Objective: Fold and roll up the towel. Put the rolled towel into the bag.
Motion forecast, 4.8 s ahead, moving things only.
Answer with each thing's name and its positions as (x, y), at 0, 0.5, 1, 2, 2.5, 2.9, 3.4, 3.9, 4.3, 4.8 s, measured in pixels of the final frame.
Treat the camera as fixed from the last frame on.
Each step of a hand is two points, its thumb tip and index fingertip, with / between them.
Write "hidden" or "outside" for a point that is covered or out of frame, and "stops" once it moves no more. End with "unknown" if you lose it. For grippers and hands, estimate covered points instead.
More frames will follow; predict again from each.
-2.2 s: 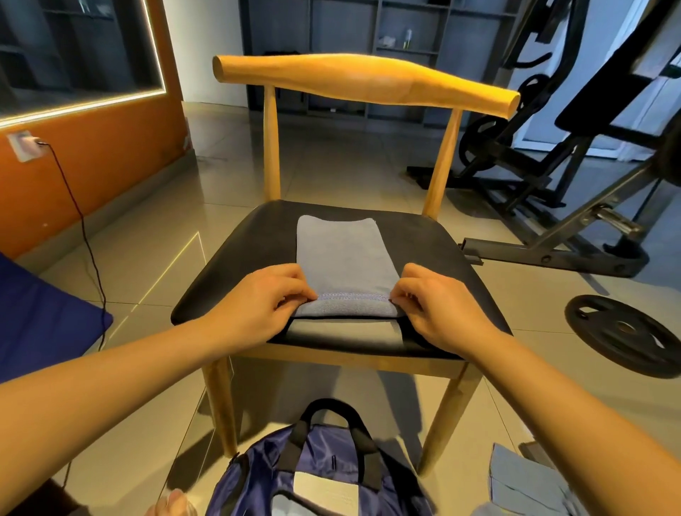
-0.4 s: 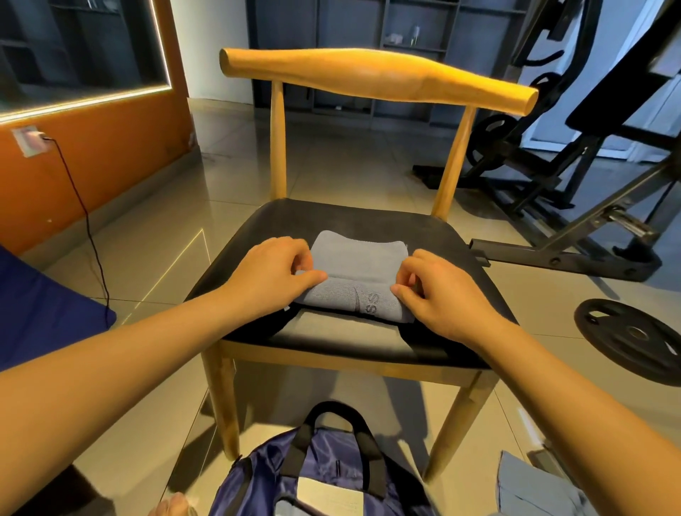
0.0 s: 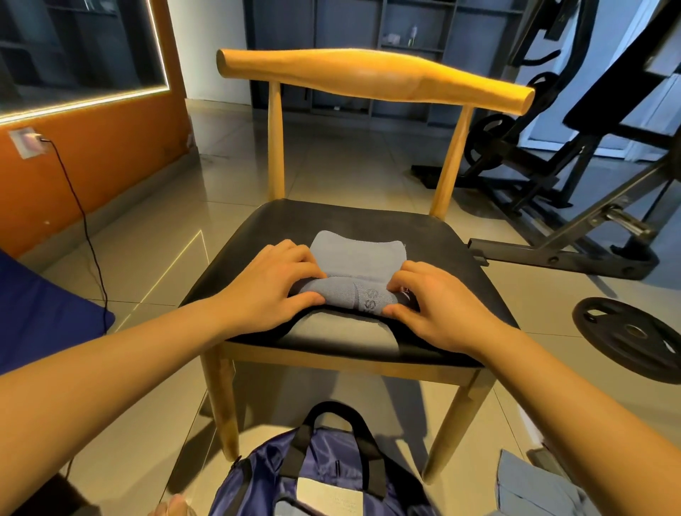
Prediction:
light blue towel: (354, 280) (350, 273) (348, 267) (357, 256) (358, 251) (352, 248) (354, 253) (361, 295) (373, 386) outside
left hand: (325, 293)/(327, 277) (329, 274)/(307, 285) (335, 259)/(340, 256) (345, 244)/(350, 242) (348, 234)/(352, 239) (350, 226)/(322, 238) (351, 220)/(335, 246) (367, 232)/(352, 240) (402, 301)/(367, 311) (386, 410)/(361, 435)
right hand: (381, 307)/(388, 293) (368, 296)/(362, 276) (375, 279)/(368, 268) (377, 264)/(369, 247) (372, 245)/(369, 237) (376, 234)/(367, 244) (378, 238)/(367, 239) (390, 241)/(379, 254) (347, 359)/(345, 353) (363, 491)/(348, 471)

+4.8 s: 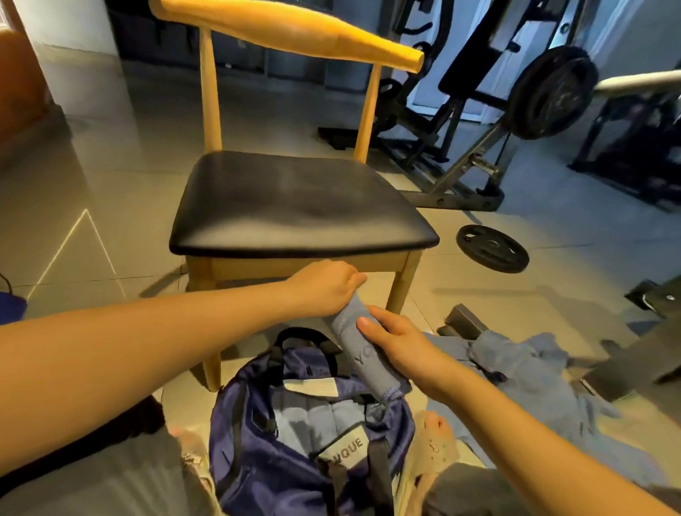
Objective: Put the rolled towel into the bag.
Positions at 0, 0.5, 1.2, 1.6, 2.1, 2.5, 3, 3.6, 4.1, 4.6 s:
light blue towel: (364, 349) (376, 407) (372, 421) (369, 405) (366, 408) (369, 413) (377, 416) (378, 417) (376, 420) (376, 423)
navy duffel bag: (309, 431) (309, 431) (312, 428) (311, 427) (312, 426) (315, 428) (315, 427) (318, 427) (316, 426) (321, 422)
left hand: (363, 272)/(348, 293) (370, 353)/(348, 362) (354, 369)/(342, 375) (358, 373)/(353, 377) (353, 373)/(357, 381) (370, 410)/(370, 388) (383, 433)/(364, 394) (382, 432)/(360, 402) (385, 422)/(359, 400) (377, 423)/(364, 397)
right hand: (360, 314)/(345, 313) (377, 389)/(379, 405) (377, 410)/(380, 409) (375, 396)/(378, 406) (375, 409)/(383, 405) (392, 408)/(391, 411) (394, 440)/(402, 448) (384, 442)/(392, 457) (415, 473)/(426, 484) (402, 448)/(417, 455)

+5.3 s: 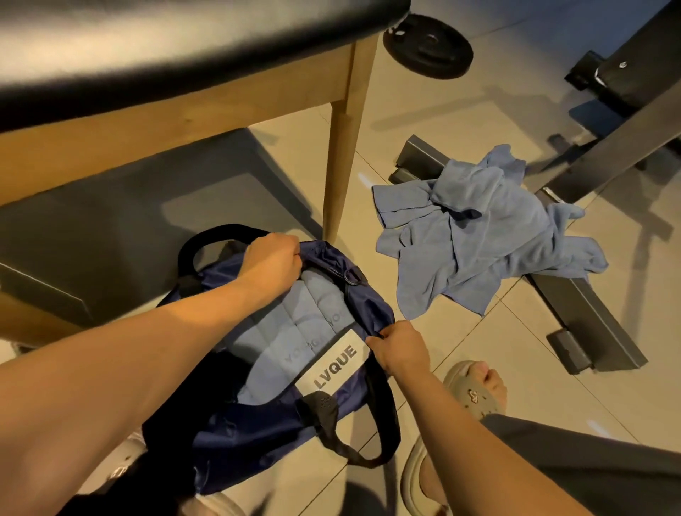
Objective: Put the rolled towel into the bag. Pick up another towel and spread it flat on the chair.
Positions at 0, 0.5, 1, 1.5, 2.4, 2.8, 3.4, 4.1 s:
light blue towel: (476, 213) (476, 213) (476, 213) (485, 205) (501, 127) outside hidden outside
navy duffel bag: (277, 362) (286, 383) (260, 272) stops
left hand: (291, 254)/(288, 263) (323, 258)/(321, 262) (451, 217)/(443, 221) (479, 203)/(477, 204) outside outside unknown
right hand: (369, 339)/(384, 349) (402, 282)/(419, 290) (507, 216)/(507, 223) (507, 201)/(508, 202) (497, 152)/(492, 162) outside unknown

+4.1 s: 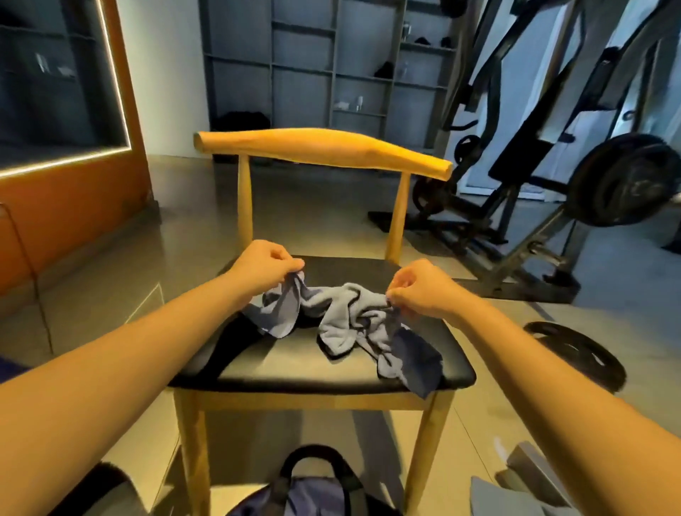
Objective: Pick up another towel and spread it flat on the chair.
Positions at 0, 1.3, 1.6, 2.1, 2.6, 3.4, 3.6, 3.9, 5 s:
light blue towel: (349, 317) (367, 336) (377, 342) (380, 321) (326, 304) (349, 331) (354, 319) (354, 316) (353, 322)
left hand: (303, 264)/(296, 278) (280, 319)/(272, 325) (286, 325)/(280, 331) (242, 231)/(247, 239) (249, 223)/(253, 229) (380, 299)/(380, 304) (357, 287)/(359, 299) (353, 282)/(360, 288) (358, 232)/(353, 238)
right hand: (391, 294)/(393, 304) (449, 311)/(442, 309) (481, 302)/(473, 287) (452, 215)/(431, 211) (430, 268)/(418, 276) (386, 288)/(394, 301) (414, 279)/(422, 297) (430, 262)/(427, 279) (391, 258)/(385, 262)

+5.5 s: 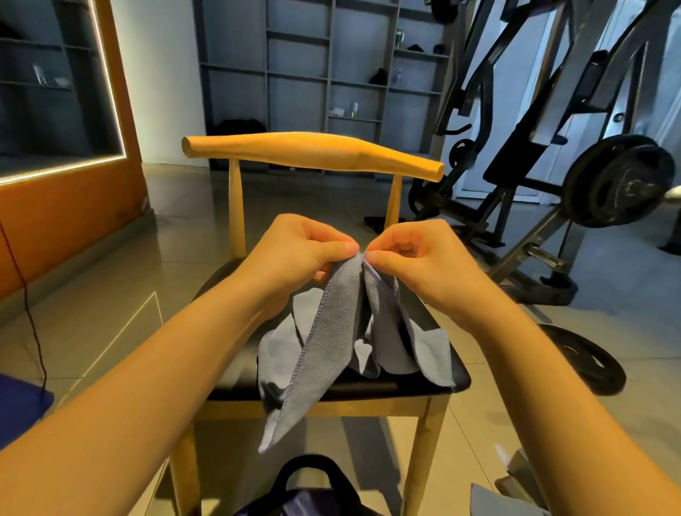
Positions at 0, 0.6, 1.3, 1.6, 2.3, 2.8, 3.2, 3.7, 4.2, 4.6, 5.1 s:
light blue towel: (346, 325) (348, 330) (367, 332) (399, 335) (406, 337) (331, 255) (341, 320) (344, 327) (338, 320) (341, 333) (346, 336)
left hand: (353, 246)/(356, 249) (353, 260)/(368, 252) (368, 286)/(365, 274) (401, 313)/(392, 312) (421, 302)/(403, 314) (315, 185)/(322, 181) (316, 293)/(325, 288) (291, 288)/(289, 287) (278, 261)/(280, 263) (274, 304)/(285, 311) (300, 335)/(292, 337)
right hand: (367, 253)/(364, 259) (362, 252)/(364, 252) (392, 245)/(390, 252) (413, 250)/(406, 259) (438, 247)/(427, 253) (408, 197)/(400, 205) (419, 266)/(425, 264) (433, 284)/(432, 278) (411, 294)/(410, 294) (423, 299)/(427, 299) (418, 302)/(422, 300)

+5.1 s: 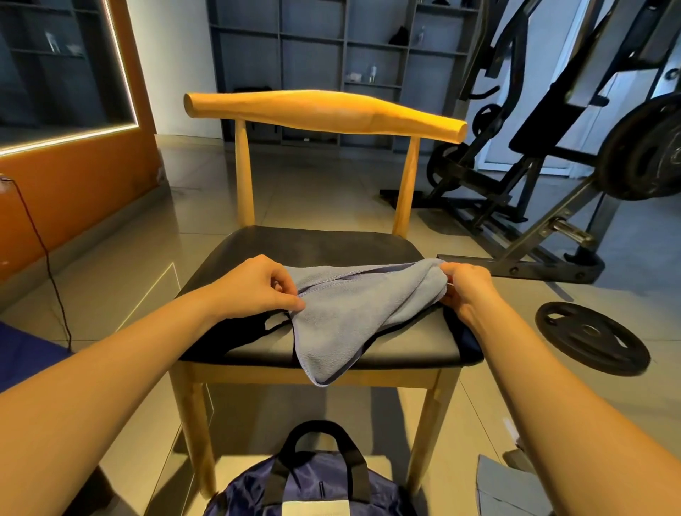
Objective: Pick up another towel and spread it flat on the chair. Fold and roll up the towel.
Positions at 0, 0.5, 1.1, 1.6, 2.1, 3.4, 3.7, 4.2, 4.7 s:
light blue towel: (354, 305) (348, 302) (340, 281) (340, 233) (319, 279) (305, 304) (301, 301) (290, 269) (298, 275)
left hand: (306, 303)/(297, 304) (276, 281)/(268, 285) (240, 242)/(237, 245) (222, 177)/(225, 180) (133, 93)/(138, 90) (247, 222)/(251, 225) (252, 229)/(251, 222) (356, 301)/(338, 296) (317, 293)/(317, 294)
right hand: (432, 273)/(436, 271) (449, 250)/(444, 252) (438, 226)/(429, 222) (486, 149)/(471, 145) (519, 26)/(496, 29) (392, 225)/(386, 226) (377, 237)/(377, 236) (375, 284)/(372, 288) (353, 300)/(348, 304)

